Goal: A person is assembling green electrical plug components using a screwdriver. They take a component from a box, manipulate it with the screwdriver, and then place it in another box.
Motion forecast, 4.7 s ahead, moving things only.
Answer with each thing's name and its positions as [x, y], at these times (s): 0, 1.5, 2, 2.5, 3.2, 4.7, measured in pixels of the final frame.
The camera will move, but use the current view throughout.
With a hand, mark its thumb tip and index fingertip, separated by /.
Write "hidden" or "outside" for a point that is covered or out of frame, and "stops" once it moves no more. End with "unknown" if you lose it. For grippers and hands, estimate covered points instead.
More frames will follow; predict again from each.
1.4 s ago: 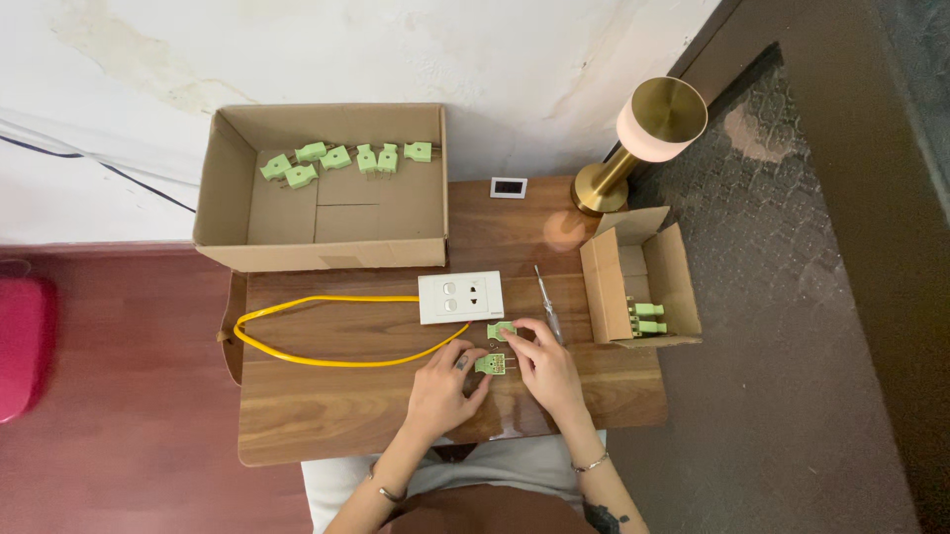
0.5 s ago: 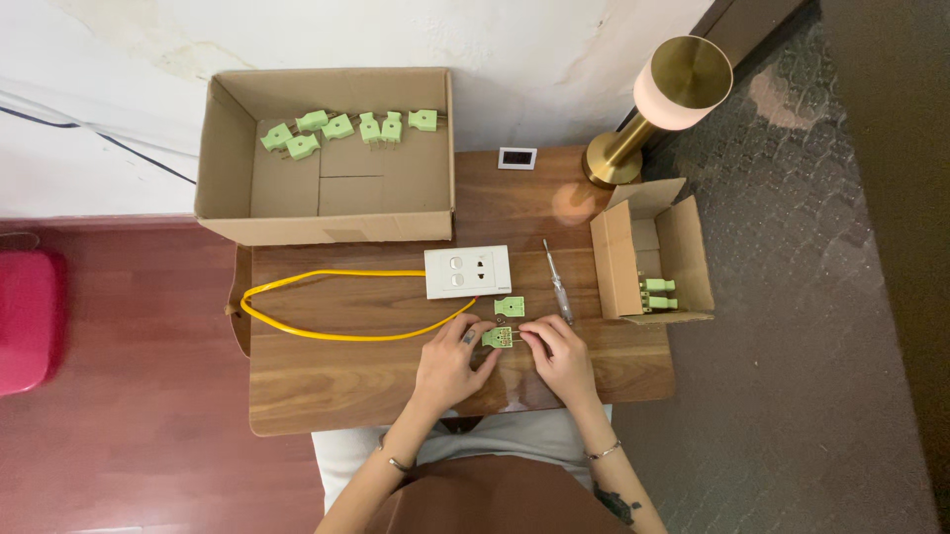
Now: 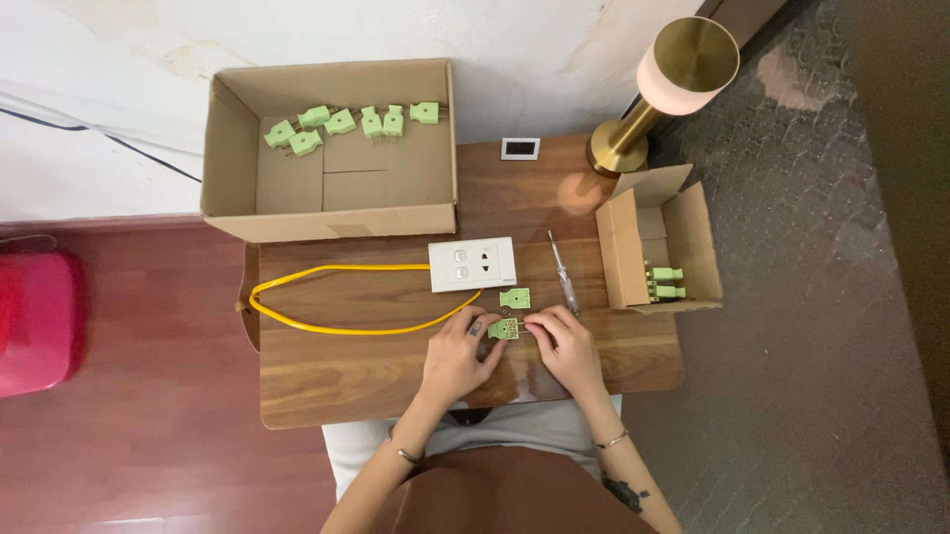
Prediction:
left hand: [501, 343]/[499, 322] [500, 343]/[499, 322] [499, 343]/[498, 323] [500, 343]/[499, 322] [500, 344]/[499, 323] [467, 330]/[466, 325]

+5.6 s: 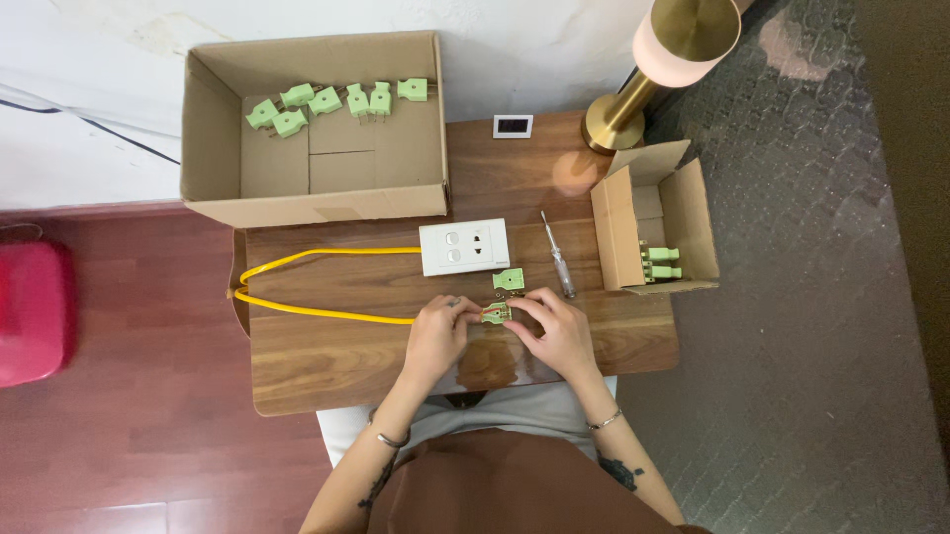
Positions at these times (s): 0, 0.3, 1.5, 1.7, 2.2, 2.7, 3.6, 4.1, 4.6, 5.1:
right hand: [507, 322]/[509, 306] [506, 322]/[507, 306] [524, 304]/[525, 302] [523, 304]/[524, 302] [517, 315]/[516, 315] [517, 316]/[514, 319] [520, 310]/[516, 310] [527, 298]/[526, 295] [518, 307]/[516, 307] [519, 309]/[514, 311]

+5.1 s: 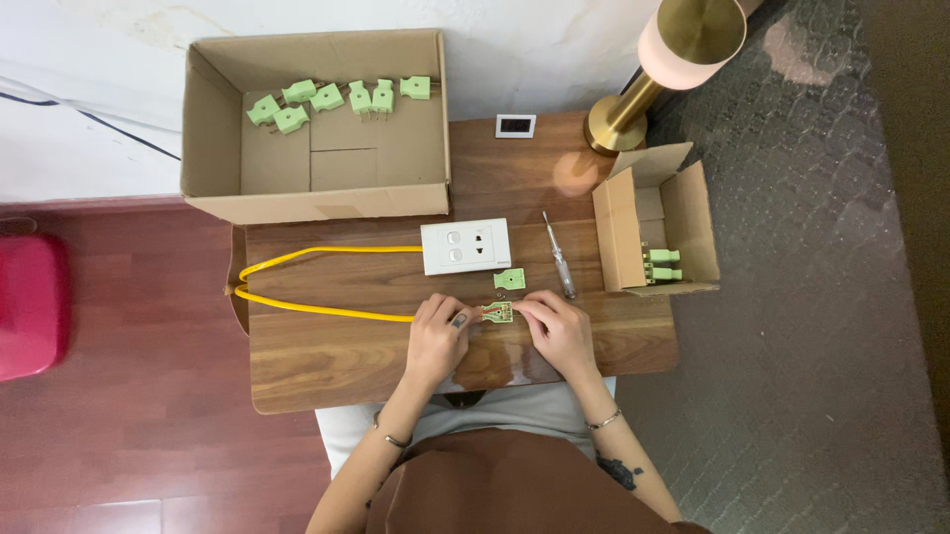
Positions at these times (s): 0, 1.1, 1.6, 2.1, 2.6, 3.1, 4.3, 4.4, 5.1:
green plug cover: [511, 279] [511, 279] [511, 279] [511, 279] [511, 279] [508, 278] [525, 283] [527, 282] [500, 308]
right hand: [521, 309]/[515, 311] [511, 315]/[511, 311] [508, 315]/[507, 309] [506, 315]/[508, 309] [517, 306]/[512, 300] [519, 293]/[509, 279] [533, 296]/[531, 272] [534, 295]/[531, 273] [506, 323]/[503, 298]

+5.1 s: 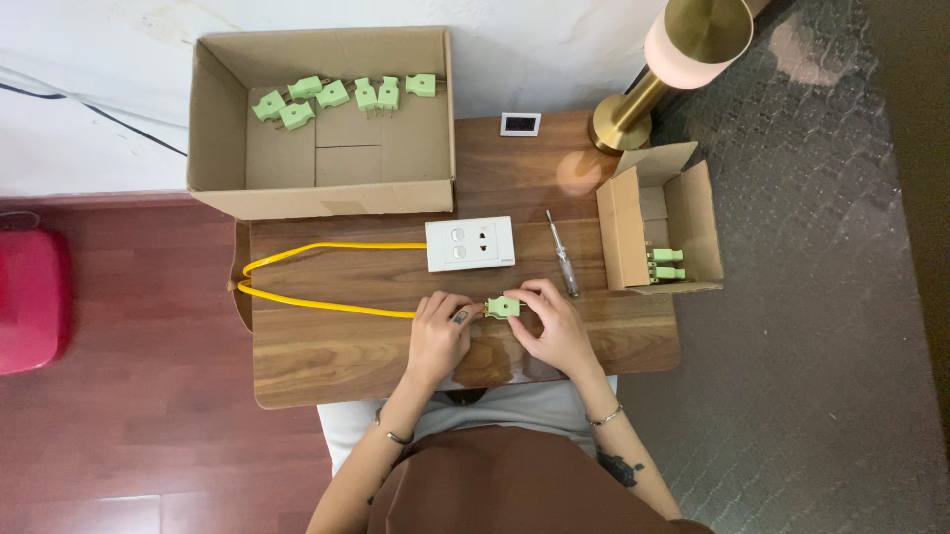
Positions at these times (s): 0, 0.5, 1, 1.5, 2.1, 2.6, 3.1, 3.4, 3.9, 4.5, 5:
left hand: [481, 310]/[479, 310] [481, 310]/[481, 309] [481, 311]/[481, 310] [495, 322]/[491, 308] [505, 320]/[495, 310] [499, 319]/[492, 320] [495, 324]/[490, 323] [494, 302]/[495, 305] [495, 294]/[493, 302] [486, 295]/[483, 297] [490, 316]/[485, 311]
right hand: [509, 321]/[507, 296] [507, 323]/[504, 298] [508, 323]/[503, 300] [509, 324]/[504, 306] [514, 320]/[510, 305] [513, 324]/[517, 320] [509, 319]/[509, 305] stops

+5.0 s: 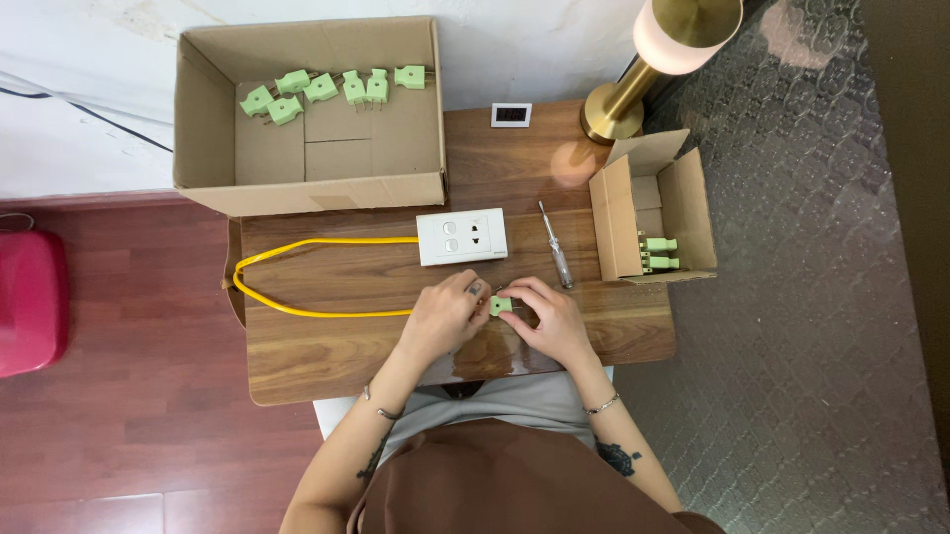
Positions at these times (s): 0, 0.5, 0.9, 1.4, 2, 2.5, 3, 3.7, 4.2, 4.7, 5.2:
green plug base with metal prongs: [500, 306] [505, 305] [504, 305] [502, 305] [501, 306] [500, 307] [504, 306] [494, 278] [493, 275] [496, 278] [499, 282]
green plug cover: [500, 304] [505, 304] [504, 303] [502, 303] [501, 304] [500, 306] [504, 305] [494, 276] [493, 274] [496, 276] [499, 280]
left hand: [483, 308]/[478, 304] [493, 315]/[488, 310] [491, 315]/[485, 307] [485, 319]/[477, 324] [482, 321]/[489, 316] [486, 317]/[493, 311] [491, 313]/[496, 303] [486, 292]/[490, 281] [484, 289]/[488, 279] [490, 292]/[491, 281] [497, 300]/[497, 285]
right hand: [501, 313]/[501, 298] [503, 313]/[503, 298] [502, 312]/[501, 297] [501, 314]/[501, 297] [500, 316]/[501, 299] [500, 318]/[501, 300] [507, 314]/[509, 289] [511, 292]/[507, 287] [505, 290]/[503, 288] [515, 285]/[513, 285] [506, 290]/[510, 290]

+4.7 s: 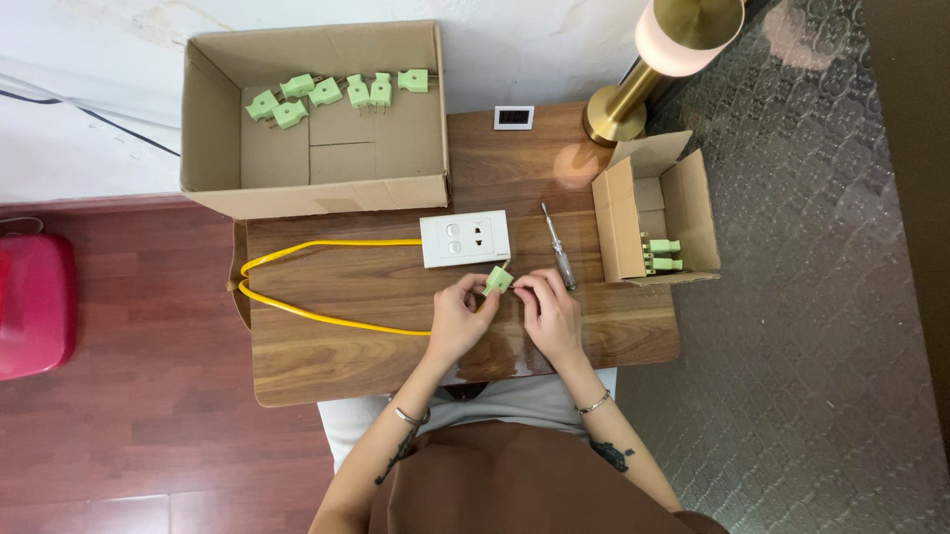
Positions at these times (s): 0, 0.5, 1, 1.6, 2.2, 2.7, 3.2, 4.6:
clear-handled screwdriver: [558, 246] [558, 246] [558, 246] [558, 245] [559, 284] [539, 306] stops
right hand: [518, 287]/[516, 287] [509, 292]/[513, 293] [508, 289]/[515, 288] [558, 267]/[571, 261] [567, 306]/[574, 297] [546, 323]/[550, 313] [540, 323]/[545, 312] [535, 311]/[548, 312]

